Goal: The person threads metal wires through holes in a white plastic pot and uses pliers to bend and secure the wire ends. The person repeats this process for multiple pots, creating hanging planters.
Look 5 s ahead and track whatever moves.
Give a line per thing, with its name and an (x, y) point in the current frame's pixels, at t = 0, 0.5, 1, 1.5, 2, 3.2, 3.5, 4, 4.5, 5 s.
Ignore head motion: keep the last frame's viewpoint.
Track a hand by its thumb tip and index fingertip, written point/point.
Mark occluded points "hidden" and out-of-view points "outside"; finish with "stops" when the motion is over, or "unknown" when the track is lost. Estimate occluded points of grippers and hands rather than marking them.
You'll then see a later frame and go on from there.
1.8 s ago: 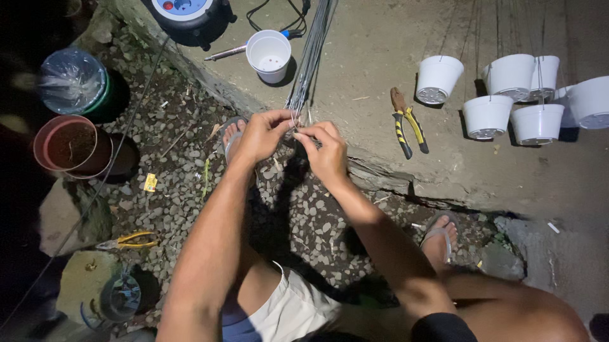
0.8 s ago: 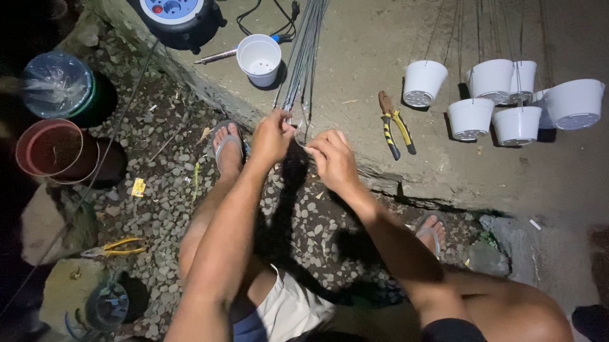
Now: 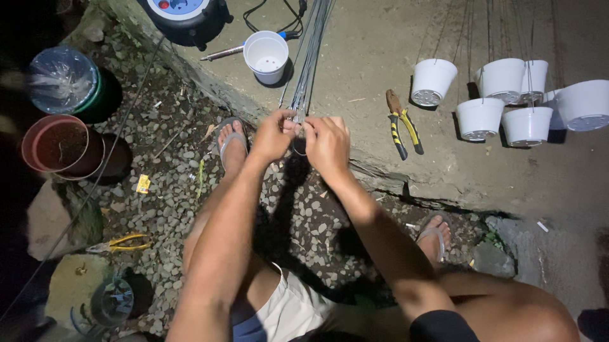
three-strand wire hanger with hook: hidden hidden hidden hidden hidden (310, 78) (335, 59) (427, 140) (504, 122) outside
bundle of wire hangers: (308, 62) (304, 62) (300, 65) (300, 65) (300, 66) (301, 63) (295, 66) hidden hidden hidden
left hand: (295, 131)/(294, 114) (283, 124)/(282, 111) (272, 119)/(273, 113) (276, 124)/(282, 123) (278, 129)/(278, 134) (279, 131)/(268, 109) (263, 122)/(257, 106) (392, 108)/(419, 71) unknown
right hand: (306, 128)/(306, 123) (305, 122)/(302, 126) (305, 125)/(300, 128) (305, 131)/(301, 132) (309, 125)/(304, 128) (297, 142)/(293, 146) (325, 151)/(324, 158) (453, 177)/(467, 190) unknown

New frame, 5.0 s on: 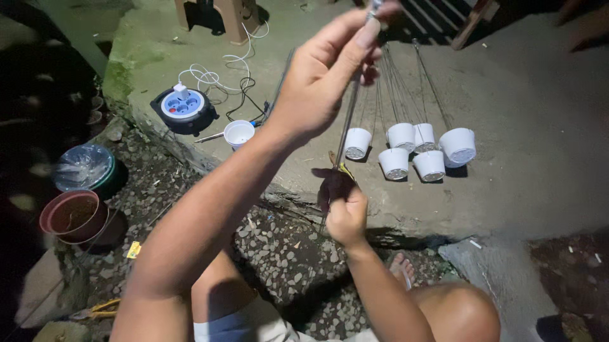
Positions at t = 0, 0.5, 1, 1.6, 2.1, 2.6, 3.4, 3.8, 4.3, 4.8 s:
three-strand wire hanger with hook: (348, 123) (340, 125) (349, 139) (332, 143) (320, 149) (315, 150) (322, 167) (320, 166) (316, 159) (324, 150)
left hand: (367, 32)/(392, 12) (354, 70)/(361, 26) (358, 98)/(380, 68) (341, 110)/(345, 72) (331, 117)/(339, 91) (327, 122)/(334, 91) (342, 141)/(347, 115) (337, 135)/(342, 119) (334, 128)/(344, 93) (329, 112)/(338, 79)
right hand: (333, 181)/(317, 173) (339, 183)/(332, 167) (345, 173)/(333, 165) (338, 178)/(337, 167) (330, 177)/(330, 176) (333, 179)/(327, 176) (328, 188)/(325, 182) (329, 190)/(330, 185) (332, 189)/(330, 180) (336, 191)/(333, 181)

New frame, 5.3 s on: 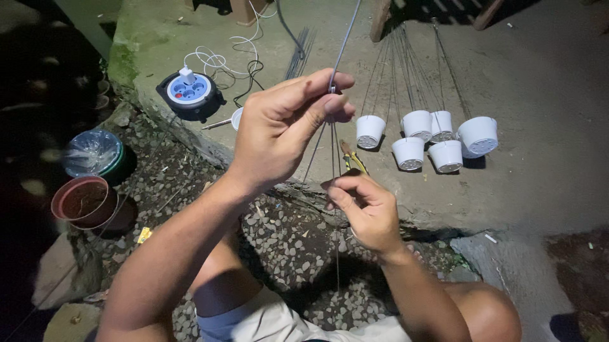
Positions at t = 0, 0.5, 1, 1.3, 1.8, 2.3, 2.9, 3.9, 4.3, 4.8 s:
yellow and black pliers: (351, 159) (351, 159) (351, 159) (351, 159) (351, 159) (351, 159) (351, 159) (350, 171) (348, 177) (358, 175)
three-strand wire hanger with hook: (332, 147) (323, 142) (316, 130) (327, 124) (328, 135) (316, 157) (315, 170) (314, 160) stops
left hand: (330, 100)/(343, 73) (322, 86)/(334, 63) (292, 19)/(306, 15) (298, 101)/(300, 92) (306, 200)/(292, 190) (305, 195)/(305, 202) (313, 201)/(321, 201) (307, 196)/(314, 196) stops
right hand: (334, 193)/(331, 189) (322, 207)/(316, 202) (328, 255)/(320, 250) (326, 225)/(319, 222) (326, 160)/(319, 158) (318, 153)/(313, 153) (436, 244)/(423, 242) (360, 189)/(366, 184) (357, 185)/(365, 178) (355, 181)/(364, 182)

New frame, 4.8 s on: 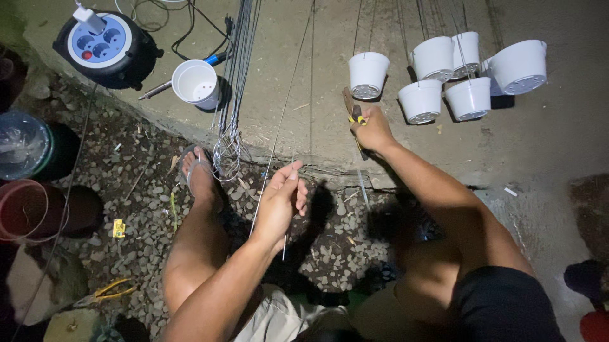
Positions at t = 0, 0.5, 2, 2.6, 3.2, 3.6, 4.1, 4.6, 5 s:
yellow and black pliers: (356, 119) (403, 95) hidden (378, 254) (372, 263) (369, 263) stops
three-strand wire hanger with hook: (298, 114) (306, 118) (330, 137) (321, 170) (328, 190) (330, 196) stops
left hand: (295, 174)/(302, 163) (306, 180)/(315, 173) (346, 208)/(352, 188) (329, 231)/(335, 210) (331, 252)/(337, 227) (331, 256)/(337, 230) stops
right hand: (352, 121)/(363, 119) (391, 107)/(396, 105) (446, 234)/(440, 225) (397, 274)/(384, 261) (421, 270)/(392, 268) (406, 266)/(385, 273) (397, 279)/(382, 278) (393, 287)/(379, 279) (391, 288)/(376, 275)

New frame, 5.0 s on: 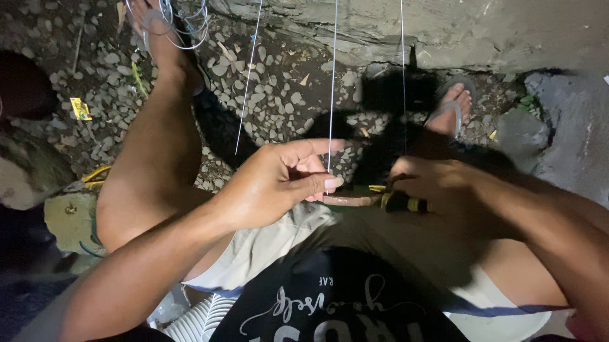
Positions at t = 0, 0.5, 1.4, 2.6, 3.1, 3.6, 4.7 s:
yellow and black pliers: (383, 200) (381, 198) (377, 199) (384, 188) (383, 196) (383, 199) (377, 195)
three-strand wire hanger with hook: (333, 90) (331, 90) (329, 87) (318, 87) (323, 90) (318, 94) (321, 81)
left hand: (332, 186)/(342, 146) (333, 182)/(341, 143) (331, 179)/(340, 146) (329, 174)/(328, 158) (331, 178)/(332, 160) (327, 180)/(331, 162) (324, 180)/(331, 169)
right hand: (408, 216)/(389, 195) (403, 220)/(385, 191) (393, 217)/(384, 185) (398, 184)/(399, 166) (398, 198)/(397, 178) (393, 209)/(405, 209) (393, 213)/(398, 201)

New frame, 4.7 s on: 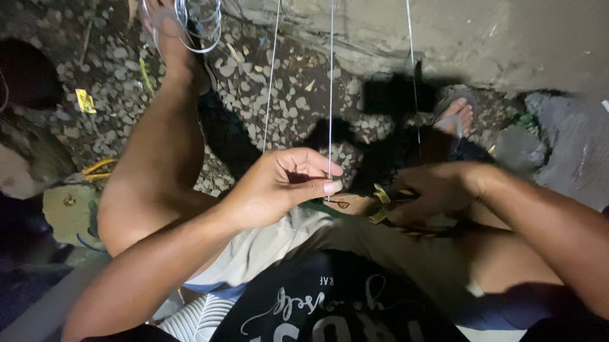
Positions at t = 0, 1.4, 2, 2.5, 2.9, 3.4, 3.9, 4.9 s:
yellow and black pliers: (382, 205) (379, 210) (422, 147) (482, 25) (484, 31) stops
three-strand wire hanger with hook: (331, 90) (319, 75) (318, 81) (318, 64) (320, 49) (319, 44) (296, 32) (315, 43)
left hand: (331, 188)/(338, 177) (324, 183)/(324, 180) (323, 181)/(326, 172) (325, 177)/(330, 170) (325, 175)/(330, 163) (331, 178)/(336, 171) (303, 164)/(309, 154) (315, 147)/(326, 137)
right hand: (395, 223)/(400, 211) (377, 219)/(397, 209) (412, 160)/(444, 171) (457, 42)/(491, 32) (402, 94)/(428, 90) (317, 92)/(307, 123) (342, 75)/(324, 101) (309, 72)/(300, 95)

